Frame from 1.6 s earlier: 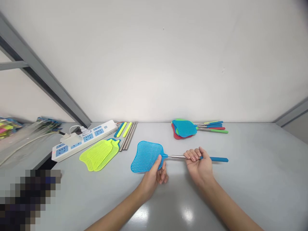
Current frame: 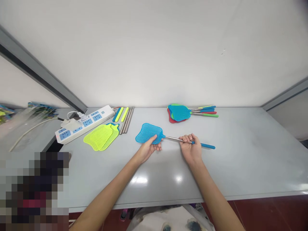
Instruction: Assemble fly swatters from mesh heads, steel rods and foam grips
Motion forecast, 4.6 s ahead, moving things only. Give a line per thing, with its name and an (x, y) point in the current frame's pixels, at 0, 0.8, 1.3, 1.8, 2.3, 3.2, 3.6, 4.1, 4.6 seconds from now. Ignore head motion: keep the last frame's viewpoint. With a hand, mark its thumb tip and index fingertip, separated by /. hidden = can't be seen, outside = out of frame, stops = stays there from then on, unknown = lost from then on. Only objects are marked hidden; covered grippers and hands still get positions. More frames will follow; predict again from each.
blue fly swatter with steel rod and blue grip: (170, 138) (173, 142) (170, 138) (169, 138) (169, 137) (163, 132) (163, 132) (170, 132) (171, 132)
left hand: (157, 135)/(163, 140) (157, 137)/(160, 143) (155, 135)/(160, 140) (155, 135)/(161, 140) (155, 136)/(161, 139) (151, 133)/(155, 134) (147, 131)/(154, 131) (142, 129)/(147, 128) (153, 138)/(155, 135)
right hand: (192, 134)/(193, 141) (195, 141)/(196, 148) (190, 133)/(190, 140) (189, 132)/(189, 139) (190, 132)/(189, 137) (183, 124)/(182, 130) (183, 125)/(182, 130) (189, 123)/(189, 128) (190, 113)/(190, 122)

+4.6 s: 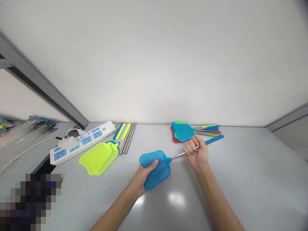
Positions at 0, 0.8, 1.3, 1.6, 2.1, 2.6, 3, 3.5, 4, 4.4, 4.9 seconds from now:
blue fly swatter with steel rod and blue grip: (177, 157) (173, 153) (171, 152) (172, 152) (173, 153) (173, 154) stops
left hand: (157, 162)/(159, 157) (154, 159)/(156, 157) (154, 159)/(156, 155) (155, 159)/(157, 156) (155, 159)/(158, 156) (156, 160)/(157, 156) (156, 159)/(158, 156) (156, 158)/(158, 154) (154, 156)/(157, 154) (152, 155)/(156, 153) (151, 155)/(155, 153)
right hand: (197, 136)/(197, 146) (191, 132)/(193, 143) (184, 132)/(186, 143) (186, 134)/(187, 144) (186, 136)/(188, 146) (186, 135)/(187, 146) (189, 138)/(188, 147) (191, 137)/(190, 144) (207, 138)/(208, 144) (205, 139)/(207, 147) (205, 139)/(207, 147)

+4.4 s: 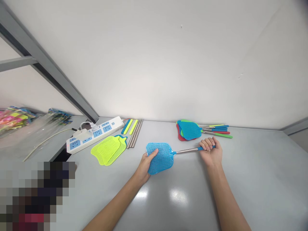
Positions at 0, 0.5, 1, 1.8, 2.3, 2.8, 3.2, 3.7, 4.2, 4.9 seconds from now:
blue fly swatter with steel rod and blue grip: (181, 152) (180, 152) (180, 152) (179, 151) (175, 146) (171, 141) (167, 138) (160, 143) (159, 143) (157, 143)
left hand: (158, 151)/(162, 149) (157, 150)/(161, 148) (157, 150)/(161, 148) (153, 148)/(159, 148) (145, 144)/(152, 143) (156, 152)/(160, 147) (155, 148)/(155, 138) (151, 146)/(154, 137) (147, 145)/(150, 139) (147, 145)/(149, 139)
right hand: (213, 138)/(215, 146) (212, 138)/(215, 146) (213, 138)/(215, 147) (210, 136)/(209, 137) (197, 141)/(197, 132) (196, 140)/(196, 138) (191, 140)/(189, 136) (185, 141)/(180, 140) (184, 141)/(178, 142) (182, 141)/(175, 142)

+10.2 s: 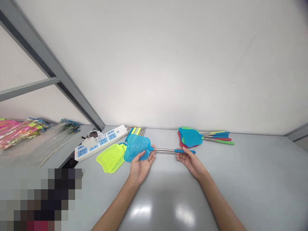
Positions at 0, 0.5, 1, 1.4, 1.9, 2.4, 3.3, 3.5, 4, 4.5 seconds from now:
left hand: (146, 152)/(149, 144) (144, 150)/(147, 144) (138, 148)/(147, 143) (135, 147)/(142, 142) (136, 148)/(142, 143) (137, 147)/(147, 140) (138, 147)/(147, 140) (139, 148)/(148, 140) (138, 147)/(148, 140) (142, 148)/(147, 141)

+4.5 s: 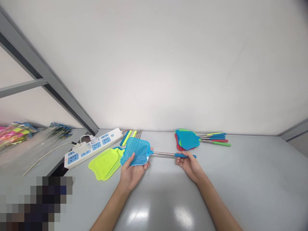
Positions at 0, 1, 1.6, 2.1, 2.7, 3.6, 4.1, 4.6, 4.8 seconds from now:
blue fly swatter with steel rod and blue grip: (158, 153) (159, 159) (161, 159) (168, 156) (173, 151) (174, 149) (175, 148) (181, 149) (181, 149)
left hand: (137, 153)/(143, 145) (127, 153)/(141, 145) (121, 152)/(134, 142) (127, 151)/(138, 144) (134, 151)/(142, 145) (132, 151)/(143, 145) (133, 151)/(142, 144) (138, 153)/(149, 148) (139, 154)/(150, 148)
right hand: (184, 152)/(179, 152) (185, 152)/(182, 155) (186, 150)/(182, 154) (196, 147)/(188, 149) (199, 147)/(193, 145) (197, 147)/(192, 145) (193, 149)/(192, 146) (199, 148)/(198, 146) (199, 147)/(199, 146)

